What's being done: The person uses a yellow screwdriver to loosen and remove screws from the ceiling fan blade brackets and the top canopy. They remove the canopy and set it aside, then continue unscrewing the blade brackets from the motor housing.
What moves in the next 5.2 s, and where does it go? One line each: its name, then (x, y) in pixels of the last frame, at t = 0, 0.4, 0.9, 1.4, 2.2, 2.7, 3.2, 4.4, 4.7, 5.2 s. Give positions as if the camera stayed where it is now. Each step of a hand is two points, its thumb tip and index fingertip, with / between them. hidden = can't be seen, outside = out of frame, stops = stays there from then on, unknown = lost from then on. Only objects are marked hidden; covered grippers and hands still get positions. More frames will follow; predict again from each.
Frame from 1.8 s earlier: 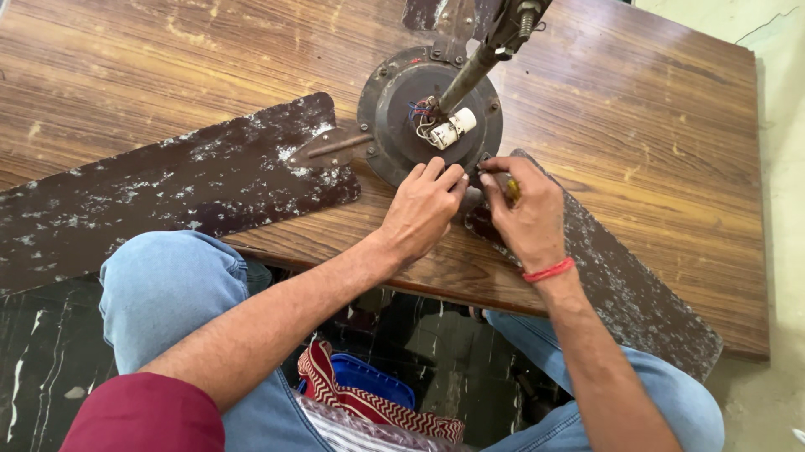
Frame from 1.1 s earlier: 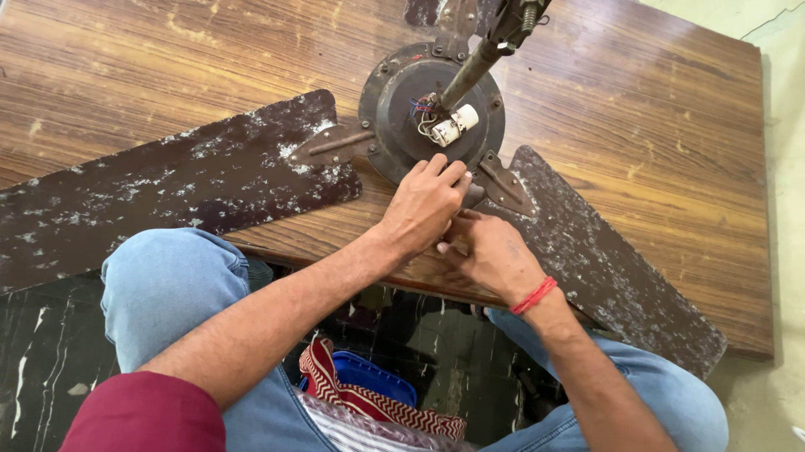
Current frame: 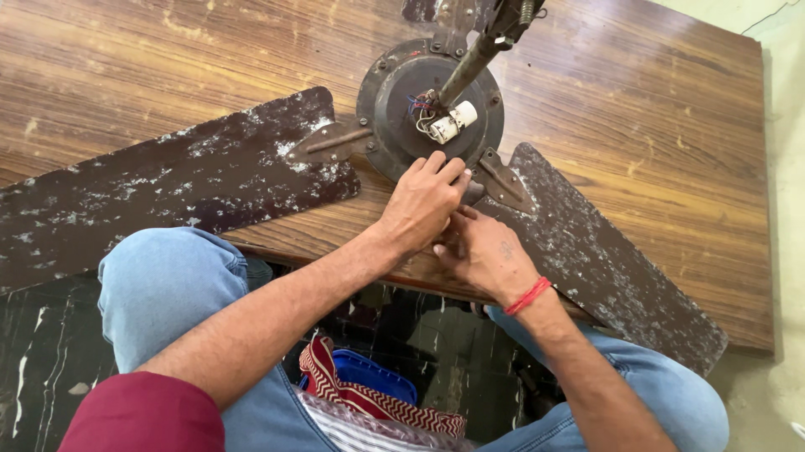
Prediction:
ceiling fan motor with downrod and blades: (430, 112) (430, 112) (430, 112) (430, 112) (430, 112) (430, 112) (442, 123) (442, 131) stops
brown fan blade with bracket: (606, 261) (621, 264) (662, 283) (644, 292) stops
yellow screwdriver: hidden (511, 194) (509, 191) (507, 188) (499, 209) stops
black metal shackle clamp: (516, 16) (516, 16) (516, 16) (516, 16) (516, 16) (516, 16) outside outside outside outside
left hand: (445, 202)/(461, 172) (446, 200)/(465, 171) (449, 196)/(471, 171) (459, 181)/(472, 164) (470, 131)/(466, 118) outside outside (524, 32)/outside (521, 34)/outside (518, 44)/outside
right hand: (440, 249)/(445, 226) (475, 203)/(506, 166) (530, 170)/(551, 152) (500, 195)/(501, 159) (517, 159)/(537, 124) (529, 96)/(549, 45) (553, 35)/outside (545, 57)/(573, 48) (536, 57)/(566, 53) (543, 58)/(575, 47)

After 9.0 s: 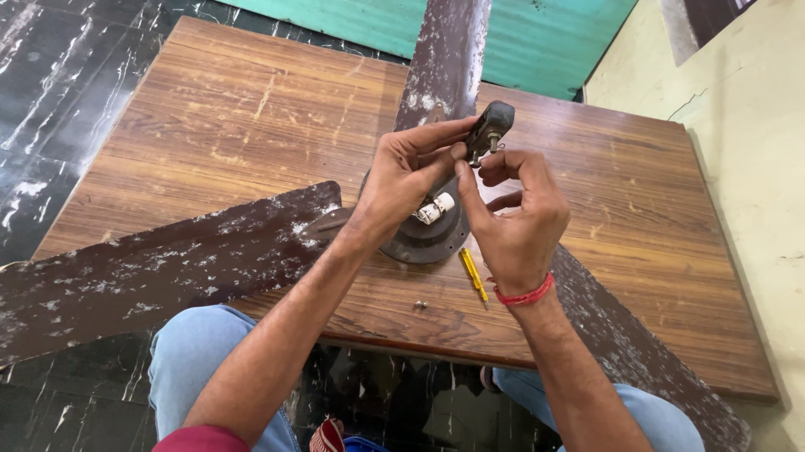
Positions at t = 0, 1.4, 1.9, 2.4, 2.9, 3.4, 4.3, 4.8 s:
black metal shackle clamp: (492, 126) (490, 124) (490, 123) (491, 125) (491, 124) (490, 126) (490, 129) (534, 110)
right hand: (461, 166)/(486, 162) (461, 165)/(482, 166) (461, 166)/(483, 159) (460, 167)/(481, 162) (459, 167)/(480, 164) (452, 176)/(468, 176) (507, 146)/(513, 113) (515, 127)/(530, 96)

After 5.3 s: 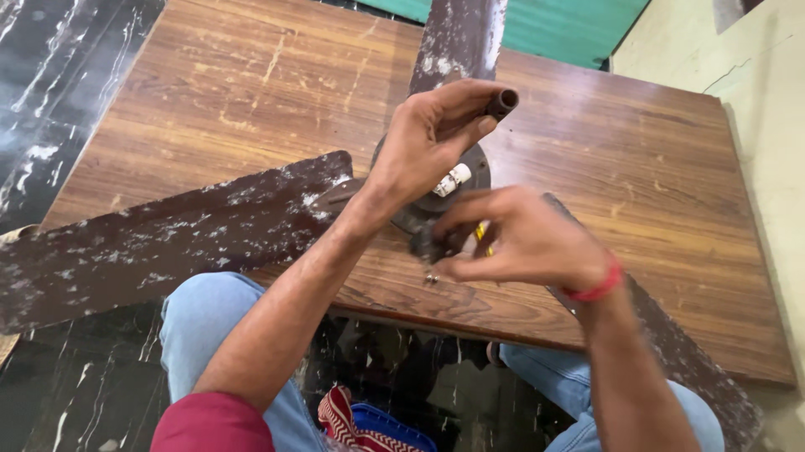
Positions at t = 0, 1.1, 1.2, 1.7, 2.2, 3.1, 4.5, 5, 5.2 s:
yellow screwdriver: (483, 239) (483, 239) (483, 239) (483, 239) (483, 239) (494, 264) (534, 168) (539, 179) (531, 172)
black metal shackle clamp: (431, 244) (377, 284) stops
left hand: (486, 127)/(501, 91) (489, 124)/(503, 90) (491, 123)/(503, 87) (473, 134)/(464, 84) (444, 131)/(441, 115) (472, 152)/(472, 139) (495, 169)/(485, 185) (471, 219)/(476, 167) (469, 230)/(472, 162)
right hand: (453, 271)/(441, 244) (394, 302)/(389, 273) (398, 297)/(395, 271) (458, 231)/(463, 222) (508, 194)/(510, 185) (487, 266)/(492, 253) (529, 171)/(547, 146) (538, 184)/(552, 157) (530, 180)/(540, 155)

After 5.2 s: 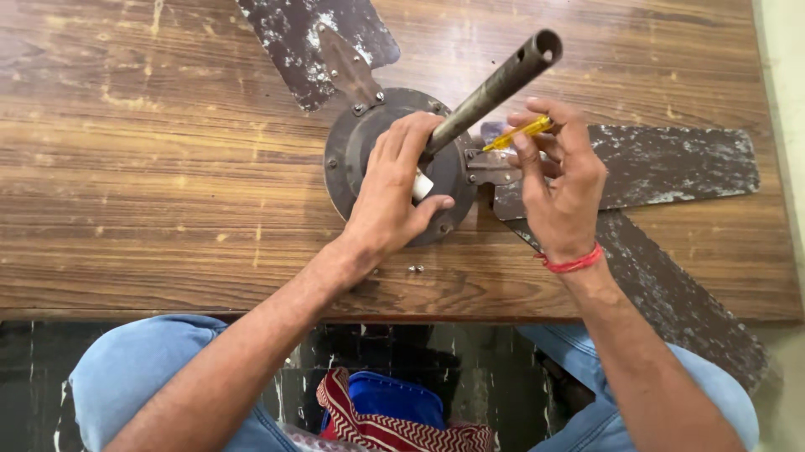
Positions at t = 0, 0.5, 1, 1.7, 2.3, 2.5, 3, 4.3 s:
yellow screwdriver: (518, 133) (510, 126) (510, 128) (520, 130) (508, 124) (505, 125) (501, 124) (495, 126)
left hand: (447, 205)/(440, 122) (435, 173)/(423, 94) (416, 188)/(439, 123) (419, 171)/(409, 86) (465, 215)/(464, 167) (472, 222)/(461, 162) (470, 226)/(460, 174) (469, 241)/(461, 171)
right hand: (517, 137)/(528, 103) (510, 127)/(520, 93) (514, 126)/(525, 97) (523, 124)/(538, 91) (505, 120)/(516, 85) (500, 123)/(510, 88) (498, 122)/(507, 87) (495, 114)/(494, 88)

